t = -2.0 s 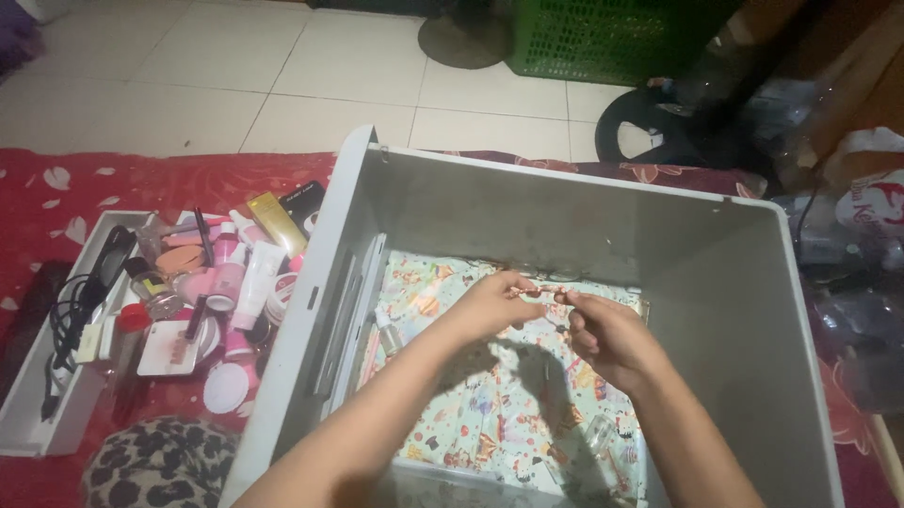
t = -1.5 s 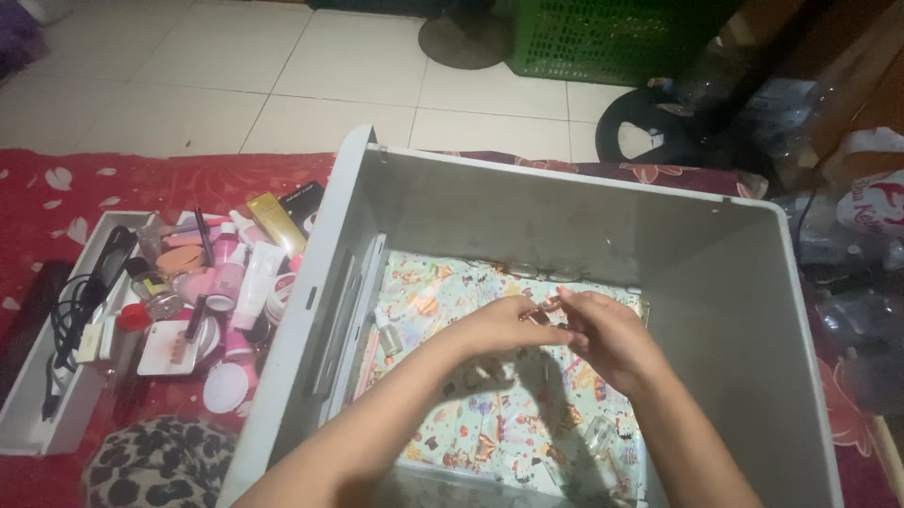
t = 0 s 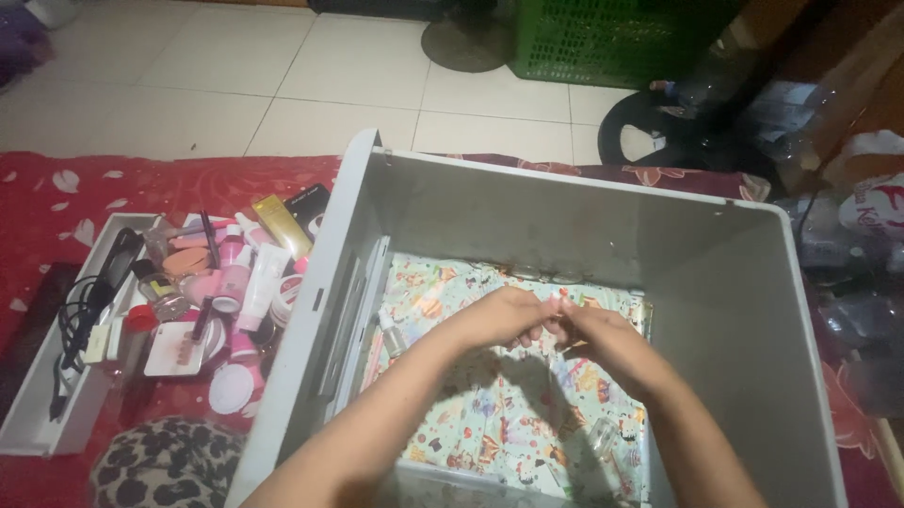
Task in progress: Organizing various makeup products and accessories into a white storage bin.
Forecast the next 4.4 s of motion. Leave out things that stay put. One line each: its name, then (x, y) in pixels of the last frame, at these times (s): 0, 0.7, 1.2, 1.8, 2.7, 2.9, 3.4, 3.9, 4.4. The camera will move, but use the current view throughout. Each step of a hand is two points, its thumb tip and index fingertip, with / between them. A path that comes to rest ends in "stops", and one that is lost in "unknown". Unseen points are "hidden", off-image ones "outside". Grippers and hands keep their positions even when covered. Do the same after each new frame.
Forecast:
small rose-gold wristwatch: (555, 308) (353, 260) (206, 260) (233, 281) hidden hidden (229, 260) stops
left hand: (556, 306)/(547, 332) (339, 258)/(342, 289) (189, 268)/(197, 272) (198, 290)/(200, 284) (233, 235)/(211, 190) (322, 250)/(303, 196) (511, 305)/(498, 250) (449, 291)/(432, 291) (441, 290)/(433, 298)
right hand: (570, 302)/(555, 331) (368, 253)/(377, 285) (221, 255)/(227, 264) (262, 278)/(274, 280) (246, 262)/(223, 196) (319, 267)/(314, 203) (478, 318)/(491, 262) (423, 298)/(414, 303) (410, 299)/(401, 300)

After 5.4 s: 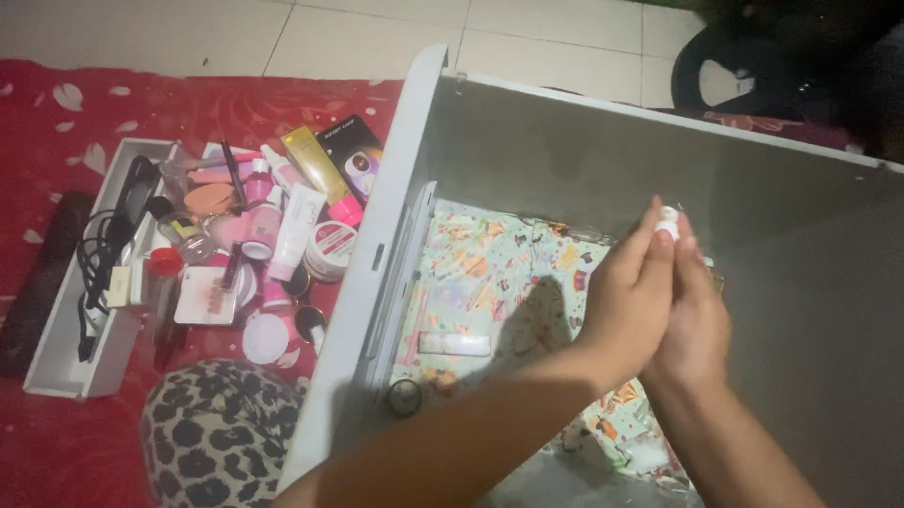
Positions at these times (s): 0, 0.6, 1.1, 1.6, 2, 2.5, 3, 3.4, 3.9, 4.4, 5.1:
small clear bottle with white cap: (665, 233) (674, 260) (533, 213) (236, 156) (218, 195) (220, 195) (219, 209) (219, 221) (219, 236) stops
left hand: (662, 237)/(657, 200) (656, 253)/(666, 213) (523, 215)/(533, 172) (237, 166)/(245, 129) (219, 192)/(233, 181) (234, 204)/(220, 189) (204, 212)/(196, 184) (206, 213)/(183, 166) (464, 245)/(460, 177) (673, 302)/(688, 257) (663, 332)/(651, 327)
right hand: (691, 245)/(664, 212) (707, 263)/(677, 222) (581, 217)/(561, 174) (292, 148)/(286, 117) (229, 183)/(221, 192) (232, 199)/(222, 198) (228, 210)/(234, 203) (232, 229)/(202, 162) (470, 268)/(480, 183) (672, 313)/(695, 257) (665, 332)/(656, 342)

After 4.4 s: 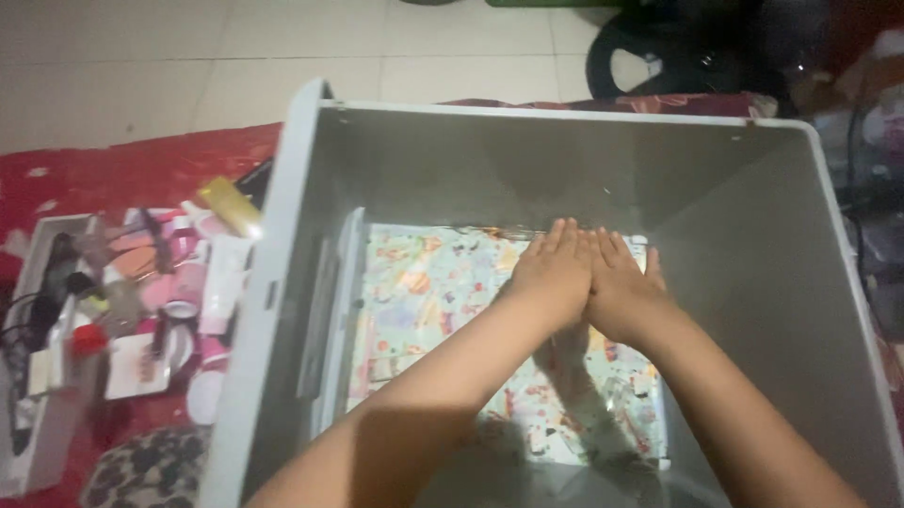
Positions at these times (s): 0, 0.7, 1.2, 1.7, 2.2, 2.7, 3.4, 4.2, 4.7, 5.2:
pink makeup brush: hidden (597, 293) (588, 288) (567, 241) (452, 229) (213, 246) (153, 277) hidden hidden hidden
left hand: (576, 275)/(581, 230) (596, 306)/(588, 304) (585, 286)/(588, 294) (559, 249)/(571, 239) (441, 241)/(459, 227) (197, 264)/(221, 240) (129, 270)/(151, 270) (91, 283)/(50, 232) (234, 263)/(204, 191) (461, 268)/(456, 199)
right hand: (574, 286)/(587, 229) (600, 306)/(593, 318) (590, 287)/(588, 298) (584, 242)/(567, 246) (472, 232)/(455, 233) (228, 242)/(226, 248) (159, 290)/(166, 283) (88, 285)/(61, 231) (239, 276)/(216, 194) (469, 281)/(468, 204)

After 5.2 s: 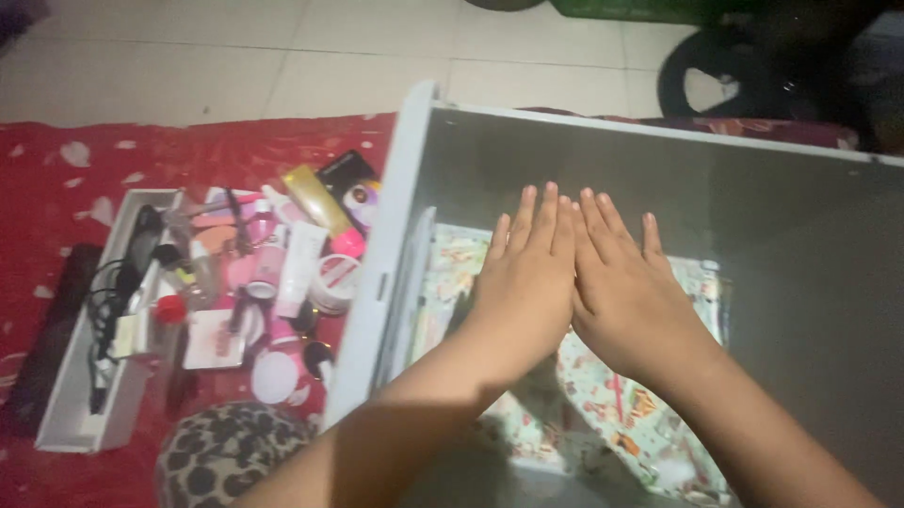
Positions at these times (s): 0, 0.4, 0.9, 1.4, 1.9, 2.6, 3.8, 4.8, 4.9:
pink makeup brush: (619, 394) (614, 385) (610, 376) (608, 346) (603, 281) (415, 240) hidden hidden hidden
left hand: (559, 263)/(562, 197) (601, 310)/(600, 279) (596, 374)/(595, 375) (610, 337)/(610, 343) (596, 268)/(598, 272) (401, 226)/(415, 224) (214, 249)/(224, 252) (348, 230)/(324, 158) (392, 237)/(380, 161)
right hand: (568, 276)/(574, 203) (604, 312)/(606, 268) (611, 364)/(618, 370) (613, 344)/(612, 347) (618, 279)/(607, 279) (437, 225)/(432, 230) (250, 249)/(259, 256) (354, 243)/(339, 156) (402, 243)/(395, 157)

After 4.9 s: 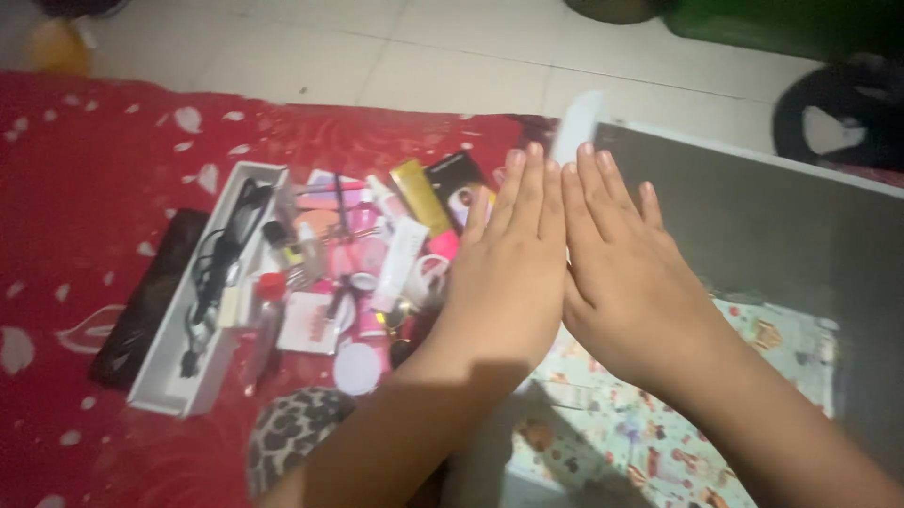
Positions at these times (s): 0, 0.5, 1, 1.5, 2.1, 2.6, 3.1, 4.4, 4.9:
small clear plastic cap: (824, 491) (824, 491) hidden hidden (751, 438) (790, 374) (746, 286) (350, 200) (320, 220)
left hand: (545, 250)/(548, 166) (768, 339)/(793, 263) (812, 424)/(815, 366) (775, 487)/(720, 435) (761, 475)/(746, 457) (794, 369)/(774, 378) (745, 277)/(748, 280) (352, 193)/(379, 185) (318, 231)/(322, 218)
right hand: (561, 259)/(568, 165) (788, 350)/(823, 266) (803, 430)/(828, 392) (752, 468)/(737, 455) (758, 446)/(749, 439) (812, 376)/(775, 369) (779, 281)/(723, 283) (359, 202)/(368, 192) (338, 237)/(333, 207)

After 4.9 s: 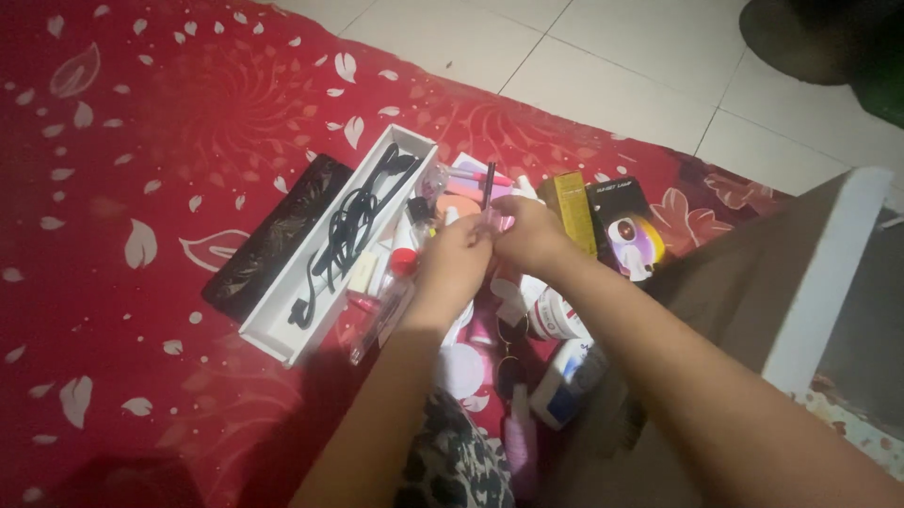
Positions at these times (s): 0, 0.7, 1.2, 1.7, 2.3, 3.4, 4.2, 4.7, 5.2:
left hand: (487, 234)/(489, 218) (500, 249)/(507, 201) (678, 315)/(686, 227) outside outside outside outside outside (806, 246)/(762, 254)
right hand: (494, 242)/(494, 206) (519, 252)/(512, 189) (693, 351)/(722, 238) outside outside outside outside outside (856, 258)/(813, 267)

